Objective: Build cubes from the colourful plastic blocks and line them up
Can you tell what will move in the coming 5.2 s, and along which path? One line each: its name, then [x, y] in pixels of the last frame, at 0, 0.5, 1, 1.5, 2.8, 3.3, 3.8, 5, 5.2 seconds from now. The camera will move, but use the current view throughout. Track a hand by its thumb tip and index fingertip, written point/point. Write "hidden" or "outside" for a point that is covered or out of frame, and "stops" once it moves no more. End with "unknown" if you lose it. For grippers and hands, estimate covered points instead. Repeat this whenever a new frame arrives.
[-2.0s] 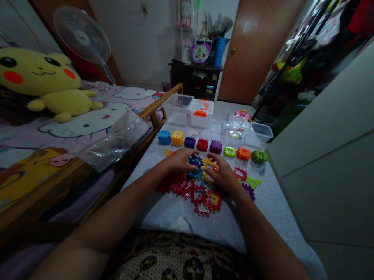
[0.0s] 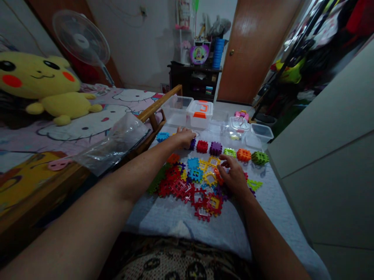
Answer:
light blue plastic tiles: [194, 167] [194, 167] [195, 163] [198, 164] [195, 162] [195, 161] [196, 161] [164, 136] [164, 136]
left hand: [186, 148]/[194, 140] [194, 167]/[195, 166] [195, 169]/[198, 156] [197, 157]/[201, 157] [193, 156]/[197, 154] [192, 167]/[195, 155] [195, 167]/[197, 156] [161, 138]/[164, 130] [162, 139]/[166, 131]

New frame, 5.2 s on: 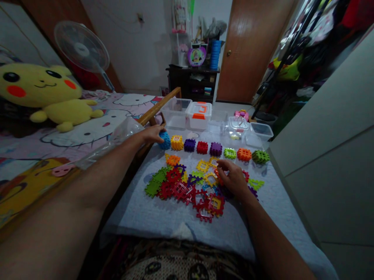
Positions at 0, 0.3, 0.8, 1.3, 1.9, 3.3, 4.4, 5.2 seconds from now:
left hand: [162, 142]/[166, 133] [163, 145]/[167, 131] [162, 146]/[169, 132] [166, 162]/[177, 152] [171, 166]/[178, 157] [170, 167]/[170, 162] [169, 170]/[169, 163] [175, 194]/[180, 178]
right hand: [219, 169]/[216, 164] [219, 169]/[216, 164] [219, 168]/[216, 164] [223, 167]/[219, 163] [221, 169]/[217, 165] [209, 176]/[206, 165] [246, 156]/[245, 148] [213, 175]/[210, 168]

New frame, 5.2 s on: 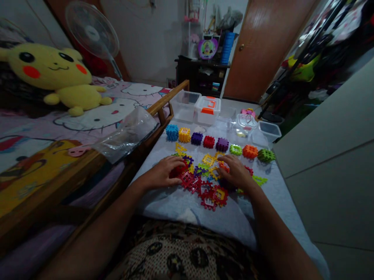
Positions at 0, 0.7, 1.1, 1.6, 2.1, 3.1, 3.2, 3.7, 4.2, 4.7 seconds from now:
red plastic tile: [181, 169] [185, 161] [206, 162] [219, 163] [218, 164] [219, 161] [219, 161] [211, 160] [210, 159] [209, 155]
red plastic tile: hidden hidden hidden hidden [183, 164] [210, 159] [209, 159] [210, 159] [209, 159] [209, 155]
left hand: [182, 182]/[187, 168] [187, 177]/[192, 176] [203, 164]/[206, 162] [190, 163]/[191, 152] [182, 170]/[186, 163] [205, 156]/[211, 152] [202, 156]/[211, 151] [205, 164]/[212, 156] [206, 164]/[212, 154] [207, 161]/[212, 152]
right hand: [219, 168]/[216, 161] [220, 167]/[217, 164] [217, 168]/[214, 159] [223, 163]/[221, 159] [217, 170]/[219, 159] [217, 165]/[217, 154] [215, 164]/[216, 154] [220, 164]/[216, 158] [221, 167]/[214, 158] [228, 163]/[224, 153]

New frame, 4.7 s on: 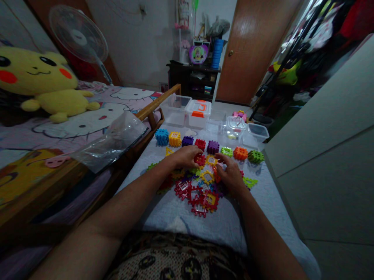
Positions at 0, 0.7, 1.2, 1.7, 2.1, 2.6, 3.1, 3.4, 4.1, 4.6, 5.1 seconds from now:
red plastic tile: [200, 159] [201, 141] stops
red plastic tile: [200, 159] [201, 141] [201, 143] hidden hidden hidden hidden hidden hidden hidden hidden
red tile with white lattice: hidden hidden [184, 186] [184, 186] [184, 188] [186, 181] [187, 174] [191, 167] [192, 167] [189, 168] [199, 161]
red frame tile: hidden hidden hidden hidden hidden hidden [200, 194] [201, 192] [215, 167] [216, 168] [208, 166]
left hand: [198, 166]/[203, 156] [198, 147]/[202, 139] [192, 150]/[199, 139] [179, 194]/[184, 183] [181, 196]/[184, 191] [183, 192]/[183, 191] [186, 169]/[186, 171] [191, 160]/[192, 163] [198, 157]/[203, 157] [185, 176]/[198, 165] [198, 168]/[205, 158]
right hand: [219, 166]/[215, 156] [222, 165]/[218, 157] [220, 166]/[216, 159] [200, 186]/[202, 185] [201, 187]/[202, 188] [197, 198]/[202, 192] [196, 193]/[200, 191] [199, 190]/[200, 190] [211, 170]/[213, 168] [213, 169]/[217, 166] [209, 171]/[208, 161]

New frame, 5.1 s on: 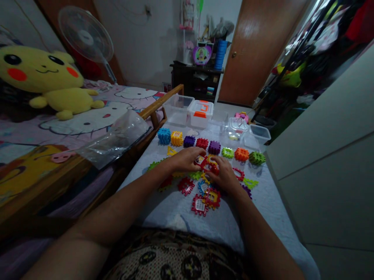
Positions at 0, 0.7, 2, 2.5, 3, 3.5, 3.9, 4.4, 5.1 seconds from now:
red tile with white lattice: [200, 161] [205, 165] [210, 165] [212, 166] [209, 165] [209, 166] [210, 166] [210, 168] [205, 140]
red frame tile: [209, 166] [207, 168] [210, 168] [212, 169] [211, 168] [211, 168] [211, 169] [211, 169] [205, 143]
left hand: [199, 167]/[206, 158] [200, 170]/[208, 164] [200, 169]/[211, 155] [195, 166]/[203, 159] [204, 172]/[214, 161] [205, 172]/[216, 163] [207, 173]/[213, 165] [206, 174]/[212, 168] [203, 145]/[203, 140]
right hand: [209, 170]/[209, 161] [208, 171]/[207, 165] [215, 163]/[216, 158] [213, 163]/[215, 161] [209, 171]/[210, 159] [210, 172]/[212, 157] [218, 171]/[220, 153] [225, 166]/[227, 150] [226, 165]/[228, 150]

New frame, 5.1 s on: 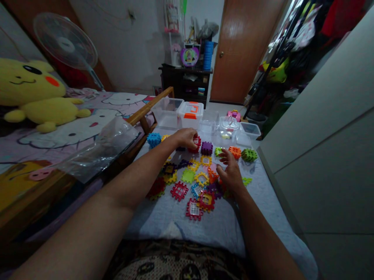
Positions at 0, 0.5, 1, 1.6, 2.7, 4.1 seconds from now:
green plastic tile: [152, 171] [152, 171] [152, 171] [148, 173] [152, 173] [144, 174]
left hand: [195, 147]/[195, 141] [193, 149]/[196, 141] [171, 158]/[175, 148] [155, 191]/[154, 169] [151, 170]/[157, 162] [146, 191]/[148, 171]
right hand: [218, 165]/[220, 150] [219, 166]/[220, 150] [216, 167]/[213, 160] [194, 183]/[190, 179] [201, 175]/[199, 176] [157, 172]/[155, 163]

